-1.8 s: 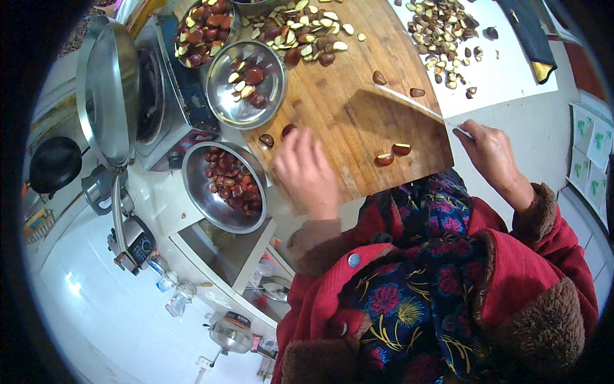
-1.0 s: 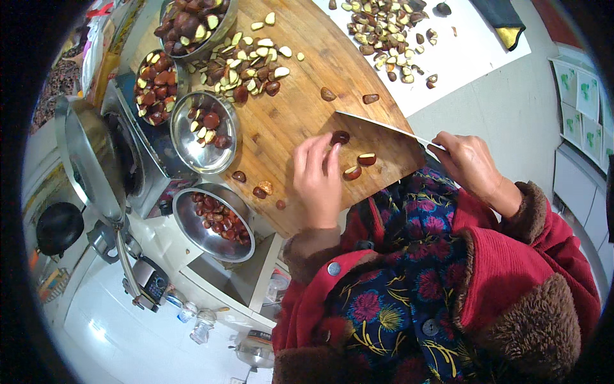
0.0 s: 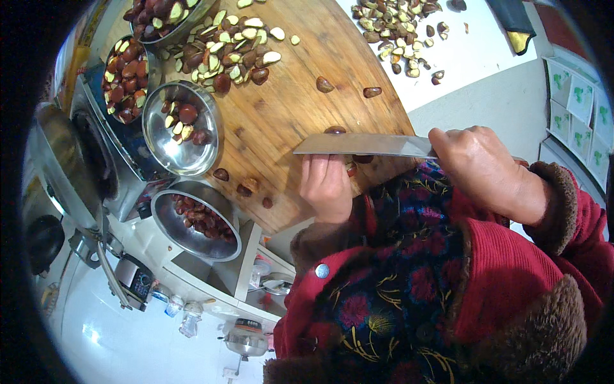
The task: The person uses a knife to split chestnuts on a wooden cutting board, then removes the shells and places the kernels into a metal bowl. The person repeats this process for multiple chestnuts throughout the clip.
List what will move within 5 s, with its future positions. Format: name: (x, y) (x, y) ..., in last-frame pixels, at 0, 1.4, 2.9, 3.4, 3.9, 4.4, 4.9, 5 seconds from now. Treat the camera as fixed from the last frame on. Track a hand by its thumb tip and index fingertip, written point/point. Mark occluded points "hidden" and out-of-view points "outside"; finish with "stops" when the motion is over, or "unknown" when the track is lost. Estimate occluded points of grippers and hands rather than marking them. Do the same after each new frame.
steel cleaver with wooden handle: (379, 146) (411, 102) (383, 159) (373, 150) (342, 120) (376, 125) (367, 158) (367, 155)
dark brown chestnut: (335, 132) (334, 144) hidden hidden (331, 151) (326, 146) (330, 139) (329, 141)
left hand: (338, 154)/(338, 139) (342, 145)/(303, 122) (332, 155)/(322, 143) (334, 152)/(328, 150) (338, 153)/(331, 149) (337, 146)/(317, 135) (329, 148)/(318, 148) (329, 149)/(318, 145)
right hand: (446, 156)/(445, 146) (438, 140)/(448, 140) (440, 173)/(442, 166) (439, 165)/(437, 156) (395, 141)/(400, 138) (422, 152)/(425, 148) (424, 168)/(427, 161) (424, 166)/(425, 160)

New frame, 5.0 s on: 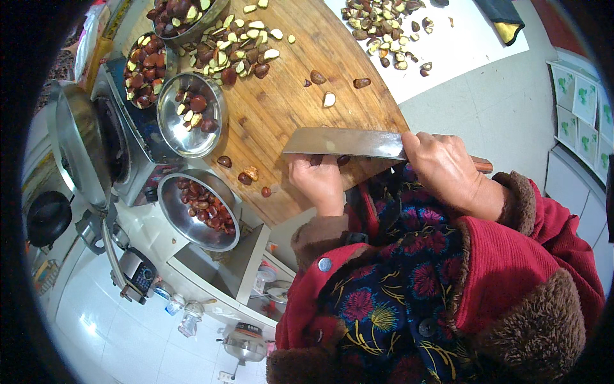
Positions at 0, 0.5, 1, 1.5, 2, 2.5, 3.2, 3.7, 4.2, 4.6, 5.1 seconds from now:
steel cleaver with wooden handle: (360, 143) (362, 142) (328, 130) (356, 120) (370, 116) (384, 151) (362, 137) (356, 132) (325, 129) (376, 115) (370, 147)
dark brown chestnut: (325, 132) (322, 141) (319, 152) (338, 153) (333, 152) stops
orange-brown chestnut: (251, 173) (251, 173) (251, 173) (251, 173) (257, 173) (298, 131) (314, 125) (315, 126) (315, 129) (315, 132) (319, 128)
left hand: (327, 142)/(316, 138) (328, 142)/(317, 135) (337, 137)/(325, 132) (345, 154)/(334, 141) (263, 172)/(246, 163) (296, 137)/(289, 127) (315, 146)/(314, 135) (319, 147)/(319, 145) (320, 141)/(314, 137) (324, 139)/(312, 134) (325, 145)/(315, 131)
right hand: (416, 154)/(417, 147) (422, 152)/(422, 144) (384, 139)/(382, 132) (405, 130)/(405, 124) (414, 130)/(419, 127) (432, 159)/(432, 153) (423, 143)/(422, 135) (422, 136)/(419, 126) (381, 135)/(378, 123) (426, 147)/(431, 141) (425, 162)/(425, 153)

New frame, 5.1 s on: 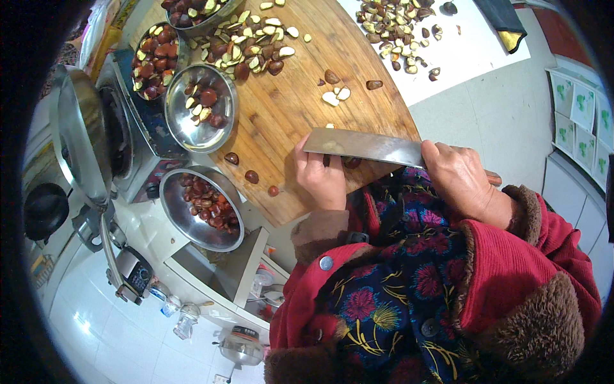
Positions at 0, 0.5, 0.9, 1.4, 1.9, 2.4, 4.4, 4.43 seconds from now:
steel cleaver with wooden handle: (379, 149) (346, 131) (380, 112) (401, 122) (391, 120) (371, 98) (324, 126) (324, 126)
orange-brown chestnut: (329, 129) (328, 131) (328, 133) (341, 142) (348, 149) stops
reddish-brown chestnut: (251, 177) (251, 177) (251, 177) (251, 177) (278, 154) (311, 128) hidden hidden
left hand: (334, 146)/(325, 132) (338, 139)/(333, 137) (332, 143)/(317, 135) (347, 141)/(340, 135) (269, 172)/(256, 164) (319, 131)/(308, 120) (343, 141)/(344, 130) (343, 140)/(344, 130)
right hand: (432, 163)/(433, 155) (399, 142)/(398, 137) (421, 140)/(431, 138) (435, 150)/(443, 148) (431, 144)/(439, 141) (417, 120)/(423, 116) (373, 131)/(376, 120) (376, 131)/(379, 120)

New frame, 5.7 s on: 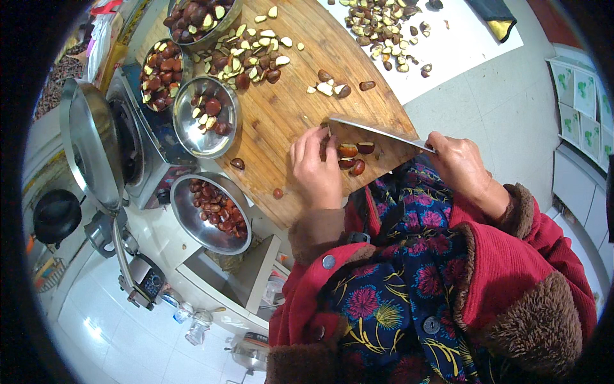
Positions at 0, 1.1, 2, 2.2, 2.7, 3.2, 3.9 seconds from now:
steel cleaver with wooden handle: (388, 134) (310, 137) (407, 135) (410, 141) stops
left hand: (329, 139)/(323, 131) (336, 144)/(327, 133) (310, 102)/(308, 96) (316, 113)/(314, 111) (340, 67)/(347, 45) (316, 95)/(314, 87) (349, 102)/(341, 96)
right hand: (431, 154)/(435, 147) (361, 139)/(360, 131) (441, 161)/(449, 158) (440, 161)/(445, 156) (441, 164)/(443, 154) stops

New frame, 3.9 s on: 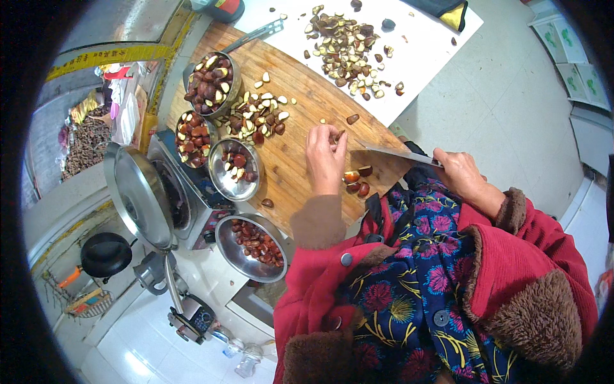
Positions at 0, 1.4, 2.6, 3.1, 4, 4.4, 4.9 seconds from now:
steel cleaver with wooden handle: (407, 156) (373, 119) (374, 116) (377, 141) (363, 155) stops
small dark chestnut: (268, 203) (267, 201) (329, 150) (326, 153) stops
left hand: (345, 136)/(337, 133) (279, 202)/(269, 196) (336, 152)/(328, 141) (334, 164)/(332, 154) (336, 169)/(332, 159) (337, 166)/(332, 155) (339, 165)/(333, 153)
right hand: (437, 168)/(439, 159) (405, 135)/(409, 130) (404, 130)/(409, 125) (425, 141)/(422, 136) (411, 146)/(408, 140) (413, 143)/(411, 137) (406, 146)/(401, 137)

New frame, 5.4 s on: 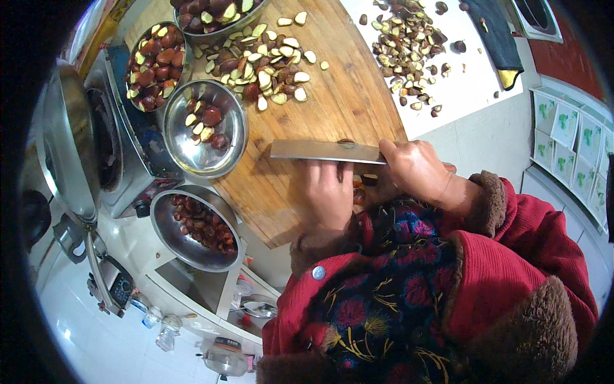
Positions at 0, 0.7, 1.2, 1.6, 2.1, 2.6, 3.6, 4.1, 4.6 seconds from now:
steel cleaver with wooden handle: (340, 152) (347, 120) (345, 115) (360, 101) (341, 116) (366, 78) (394, 108) (379, 96) (363, 64)
small dark chestnut: (344, 146) (333, 156) (334, 160) (354, 173) (344, 178) (206, 144) hidden hidden hidden
left hand: (349, 158)/(338, 151) (337, 160)/(325, 144) (342, 163)/(329, 150) (355, 179)/(345, 160) (345, 184)/(337, 163) (219, 150)/(205, 140) (345, 154)/(341, 147) (235, 115)/(222, 117) (338, 218)/(332, 217)
right hand: (389, 166)/(393, 156) (373, 160)/(376, 158) (368, 156)/(378, 146) (364, 158)/(363, 152) (355, 172)/(353, 162) (367, 127)/(372, 110) (396, 147)/(402, 140) (387, 137)/(396, 131) (368, 92)/(381, 91)

